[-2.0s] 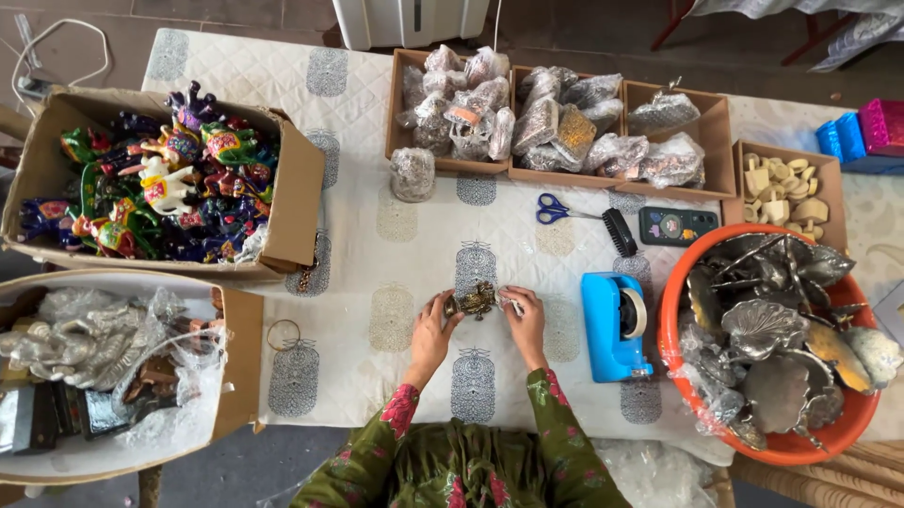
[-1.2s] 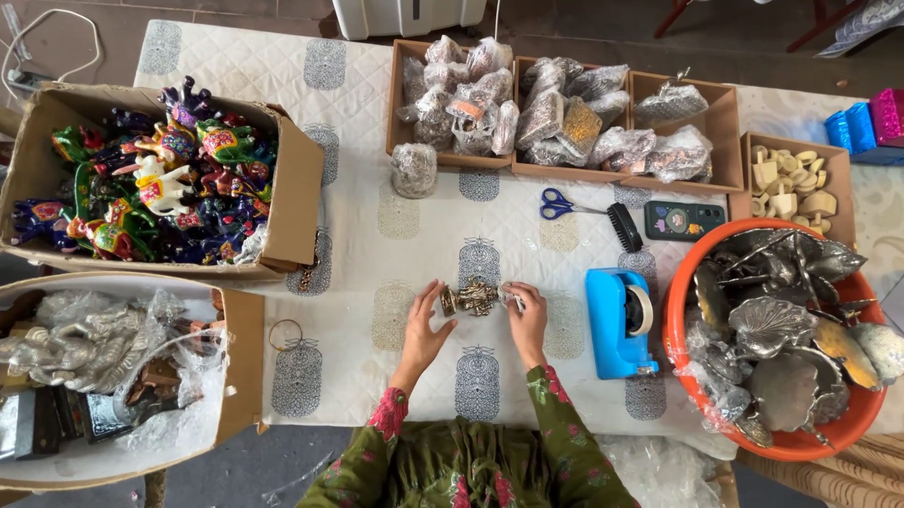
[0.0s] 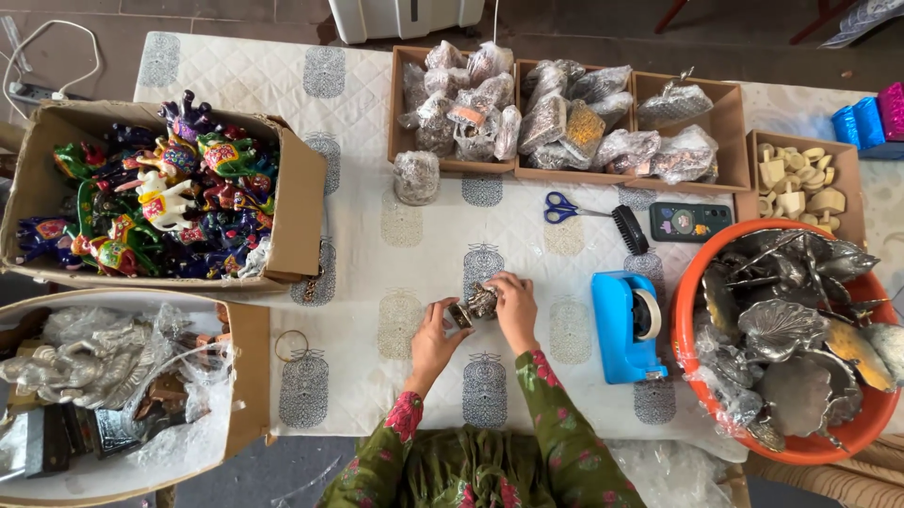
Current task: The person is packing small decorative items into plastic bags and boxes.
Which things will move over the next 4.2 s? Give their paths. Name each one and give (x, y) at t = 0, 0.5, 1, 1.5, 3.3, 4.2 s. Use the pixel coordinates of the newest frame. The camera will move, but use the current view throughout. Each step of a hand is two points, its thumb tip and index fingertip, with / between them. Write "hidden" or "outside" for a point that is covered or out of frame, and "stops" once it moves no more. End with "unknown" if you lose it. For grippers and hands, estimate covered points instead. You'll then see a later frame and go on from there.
small brass figurine: (476, 306) (466, 312) (473, 298) (462, 270) stops
left hand: (473, 332)/(456, 300) (472, 332)/(453, 301) (473, 320)/(449, 294) (424, 303)/(421, 283) unknown
right hand: (499, 293)/(487, 284) (490, 312)/(474, 298) (504, 322)/(498, 308) (498, 280)/(492, 267) (598, 409)/(588, 406) outside

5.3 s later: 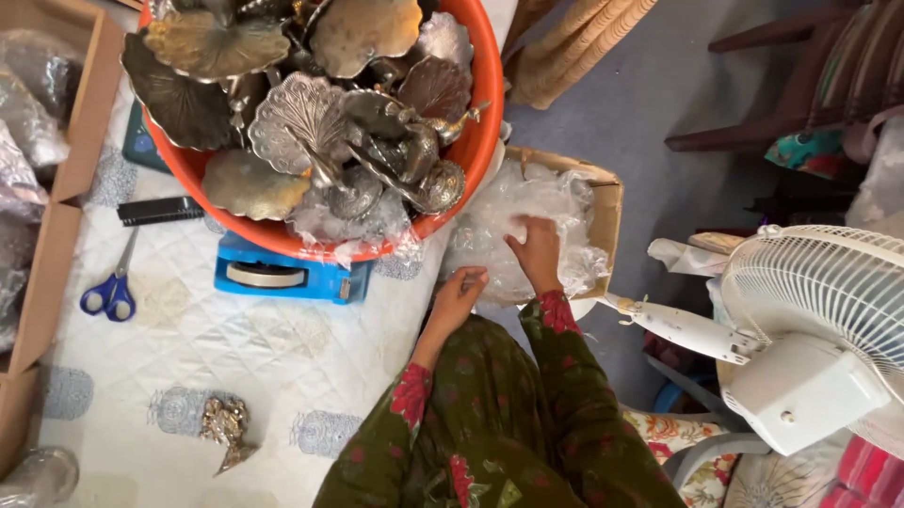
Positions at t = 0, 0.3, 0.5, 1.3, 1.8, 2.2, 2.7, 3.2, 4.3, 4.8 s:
clear plastic bag: hidden hidden hidden (481, 285) (455, 300) (441, 310) (426, 315) (427, 338) (327, 405) (319, 462)
left hand: (483, 277)/(481, 267) (474, 257)/(459, 250) (469, 266)/(456, 253) (461, 305)/(429, 293) (414, 305)/(419, 298) (426, 326)/(377, 305) (384, 328)/(381, 322) (365, 338)/(378, 325) (291, 433)/(278, 409) (247, 495)/(249, 477)
right hand: (504, 235)/(514, 216) (487, 286)/(489, 279) (482, 300)/(494, 275) (532, 267)/(534, 262) (490, 285)/(496, 264) (514, 274)/(509, 265) (483, 287)/(485, 281) (479, 302)/(472, 287) (317, 395)/(286, 367) (287, 412)/(253, 396)

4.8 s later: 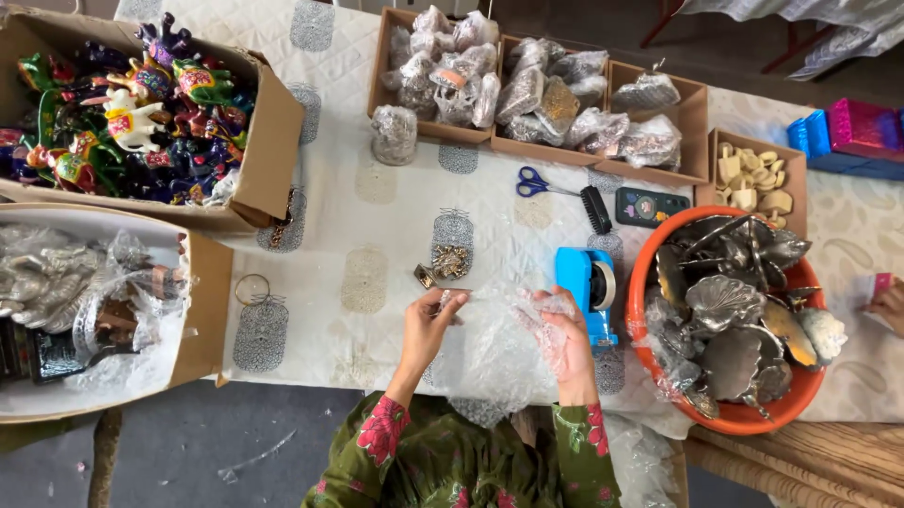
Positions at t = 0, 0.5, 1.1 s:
clear plastic bag: (497, 350) (443, 347) (438, 356)
left hand: (460, 298)/(465, 295) (439, 289)/(436, 283) (425, 286)/(430, 281)
right hand: (547, 318)/(551, 290) (464, 304)/(470, 272) (464, 287)/(463, 284)

